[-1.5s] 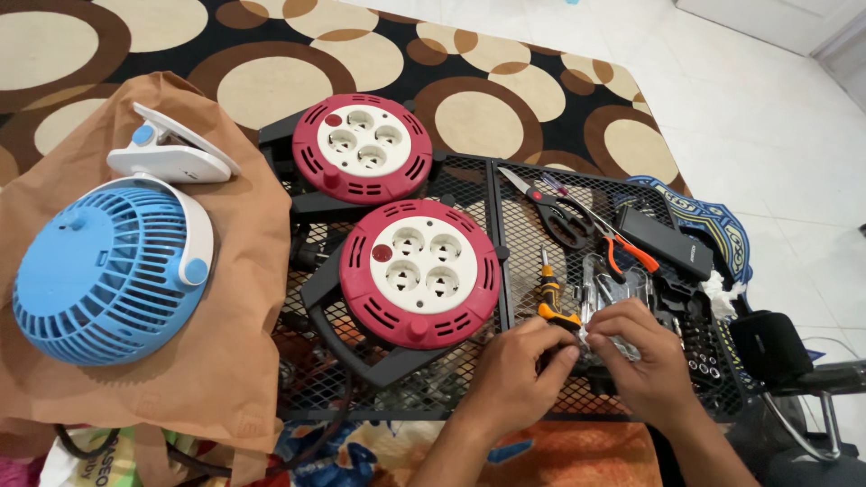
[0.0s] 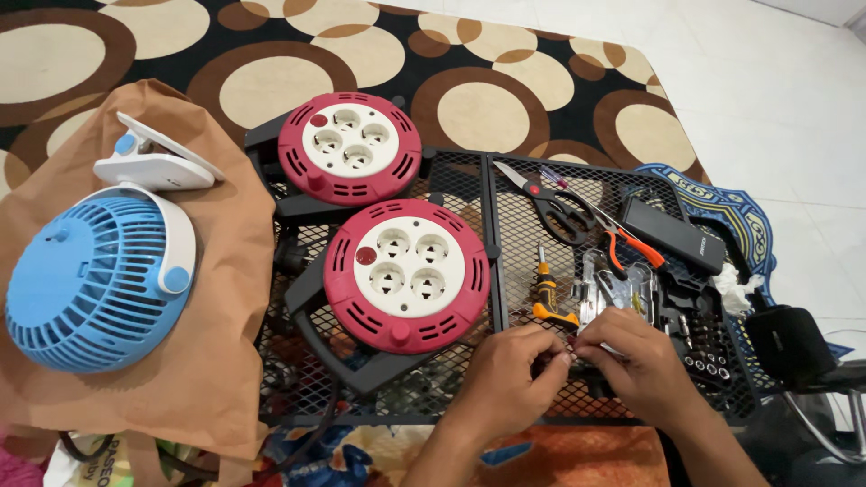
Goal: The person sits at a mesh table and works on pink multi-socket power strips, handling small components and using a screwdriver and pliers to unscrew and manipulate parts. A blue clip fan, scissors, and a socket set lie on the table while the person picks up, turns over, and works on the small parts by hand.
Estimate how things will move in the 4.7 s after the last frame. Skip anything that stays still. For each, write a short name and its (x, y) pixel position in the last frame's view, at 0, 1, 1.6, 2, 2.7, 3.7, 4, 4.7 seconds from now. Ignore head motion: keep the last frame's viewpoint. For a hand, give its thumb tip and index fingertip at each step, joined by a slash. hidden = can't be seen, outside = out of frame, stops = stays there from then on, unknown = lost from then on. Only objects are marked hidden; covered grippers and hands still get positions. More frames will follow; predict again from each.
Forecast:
small black electrical plug with metal pins: (552, 358) (540, 333) (505, 338) (478, 361) (513, 323) (546, 301) (548, 304) (543, 314)
left hand: (565, 357)/(560, 358) (530, 330)/(550, 323) (492, 351)/(513, 311) (485, 371)/(493, 327) (523, 340)/(505, 308) (536, 311)/(535, 280) (542, 317)/(540, 294) (539, 326)/(542, 300)
right hand: (584, 349)/(584, 344) (600, 336)/(583, 323) (524, 339)/(527, 331) (525, 331)/(531, 324) (533, 328)/(538, 309) (571, 337)/(584, 309) (568, 341)/(587, 312) (563, 339)/(583, 314)

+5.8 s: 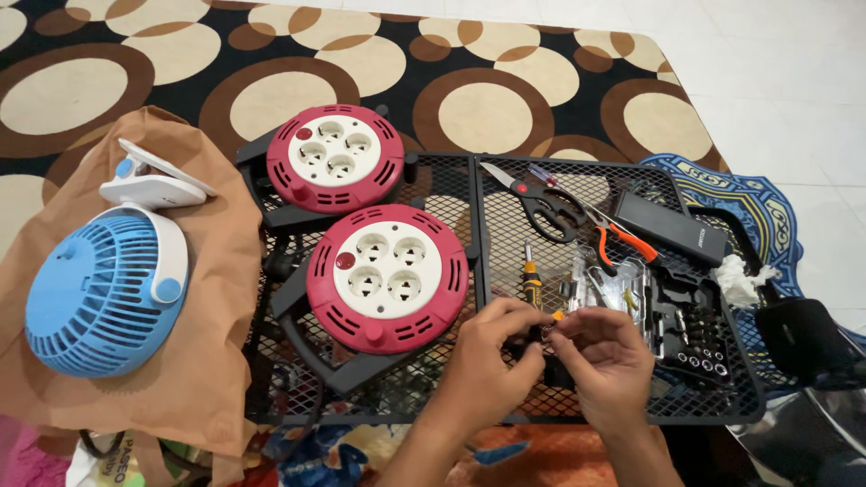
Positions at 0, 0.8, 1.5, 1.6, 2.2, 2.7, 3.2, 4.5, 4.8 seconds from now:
small black electrical plug with metal pins: (533, 335) (530, 329) (531, 326) (531, 326) (529, 326) (535, 329) (535, 332) (566, 343) (564, 347)
left hand: (537, 345)/(545, 318) (537, 343)/(537, 319) (535, 334)/(535, 319) (533, 334)/(533, 319) (529, 328)/(532, 315) (528, 335)/(534, 318) (534, 352)/(536, 322) (562, 360)/(560, 329) (570, 368)/(566, 336)
right hand: (559, 340)/(580, 314) (554, 337)/(572, 312) (552, 337)/(571, 310) (553, 339)/(570, 310) (549, 340)/(567, 310) (548, 341)/(568, 313) (556, 339)/(576, 317) (600, 352)/(608, 341) (599, 346)/(607, 336)

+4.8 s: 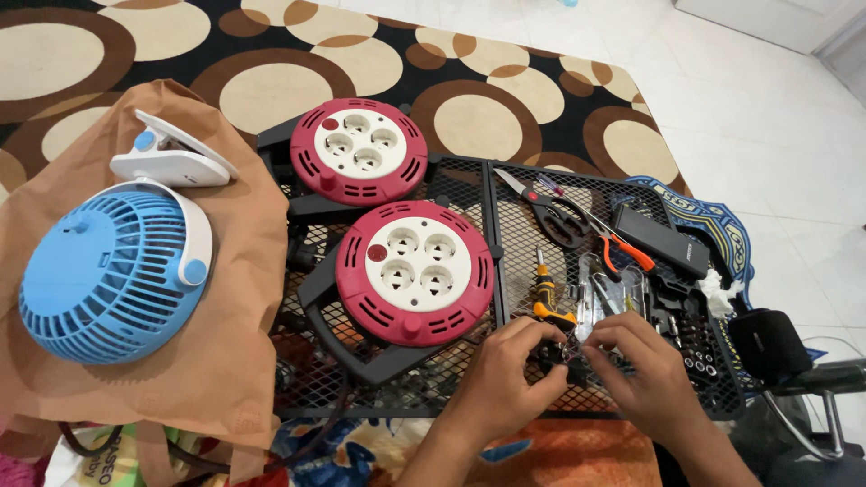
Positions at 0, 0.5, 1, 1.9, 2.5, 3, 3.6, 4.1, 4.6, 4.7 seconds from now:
right hand: (586, 352)/(594, 342) (580, 349)/(584, 343) (573, 363)/(578, 355) (581, 353)/(582, 346) (579, 349)/(578, 348) (578, 352)/(569, 357) (569, 350)/(560, 351) (581, 363)/(565, 348) (615, 372)/(571, 353) (616, 372)/(572, 355)

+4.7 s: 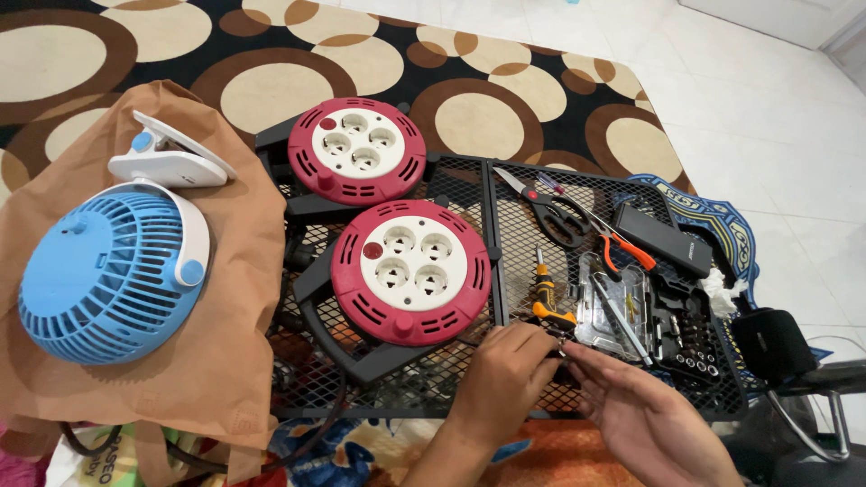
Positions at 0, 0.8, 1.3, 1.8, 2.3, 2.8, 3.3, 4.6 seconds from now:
small black electrical plug with metal pins: (556, 346) (531, 342) (530, 341) (534, 339) (536, 339) (546, 346) stops
slim silver screwdriver: (621, 319) (621, 319) (621, 319) (621, 319) (621, 305) (615, 360) (614, 361) (599, 365)
left hand: (554, 363)/(551, 346) (539, 358)/(524, 339) (539, 354)/(523, 336) (545, 351)/(526, 337) (547, 354)/(535, 317) (546, 364)/(545, 328) stops
right hand: (618, 372)/(574, 355) (559, 360)/(558, 335) (557, 371)/(540, 341) (598, 347)/(600, 328) (618, 319)/(622, 307) (623, 383)/(622, 358) (616, 387)/(618, 359) (609, 393)/(603, 357)

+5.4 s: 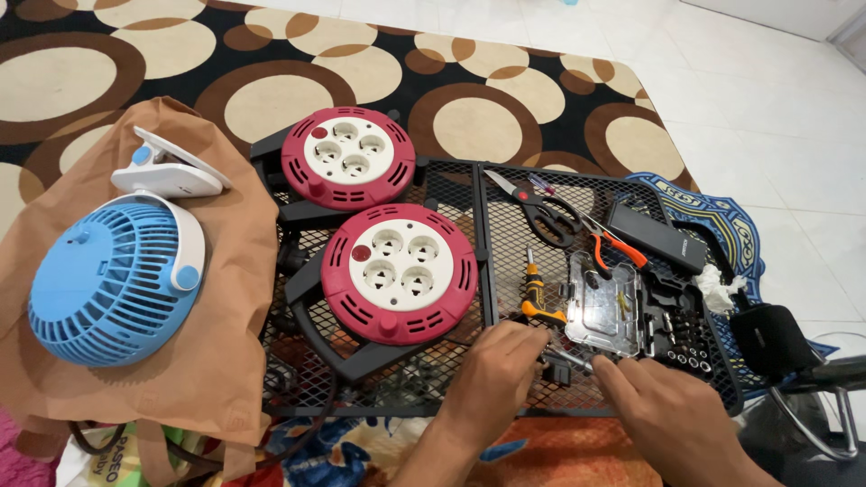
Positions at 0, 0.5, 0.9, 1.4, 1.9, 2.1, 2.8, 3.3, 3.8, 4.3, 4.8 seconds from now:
small black electrical plug with metal pins: (545, 349) (542, 350) (542, 354) (540, 354) (535, 346) (537, 349) (534, 349) (527, 347) (509, 348) (515, 345) (534, 341)
slim silver screwdriver: (582, 361) (580, 361) (579, 366) (574, 361) (568, 356) (569, 357) (566, 357) (598, 356) (558, 341) (544, 329) (562, 324)
left hand: (532, 360)/(547, 334) (534, 364)/(543, 331) (527, 359)/(543, 335) (525, 362)/(541, 338) (529, 360)/(537, 328) (522, 360)/(539, 330) (521, 358)/(539, 330) (525, 362)/(530, 326) (512, 362)/(512, 326) (528, 361)/(520, 329) (530, 352)/(540, 317)
right hand: (610, 395)/(600, 359) (608, 391)/(597, 354) (589, 374)/(580, 386) (587, 375)/(587, 361) (600, 383)/(587, 348) (583, 370)/(582, 362) (579, 370)/(579, 359) (594, 369)/(589, 370) (534, 369)/(539, 342) (536, 343)/(542, 332) (557, 335)/(560, 320)

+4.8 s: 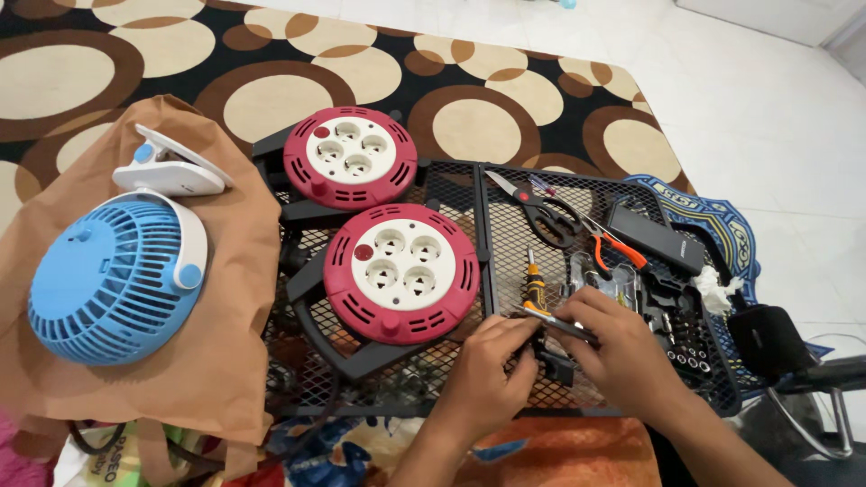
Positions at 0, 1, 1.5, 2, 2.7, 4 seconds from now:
slim silver screwdriver: (560, 325) (573, 334) (556, 331) (555, 331) (573, 336) (574, 339)
right hand: (556, 336)/(559, 321) (559, 346)/(561, 347) (547, 342)/(549, 336) (543, 340)/(541, 335) (559, 344)/(554, 343) (560, 348)/(557, 350)

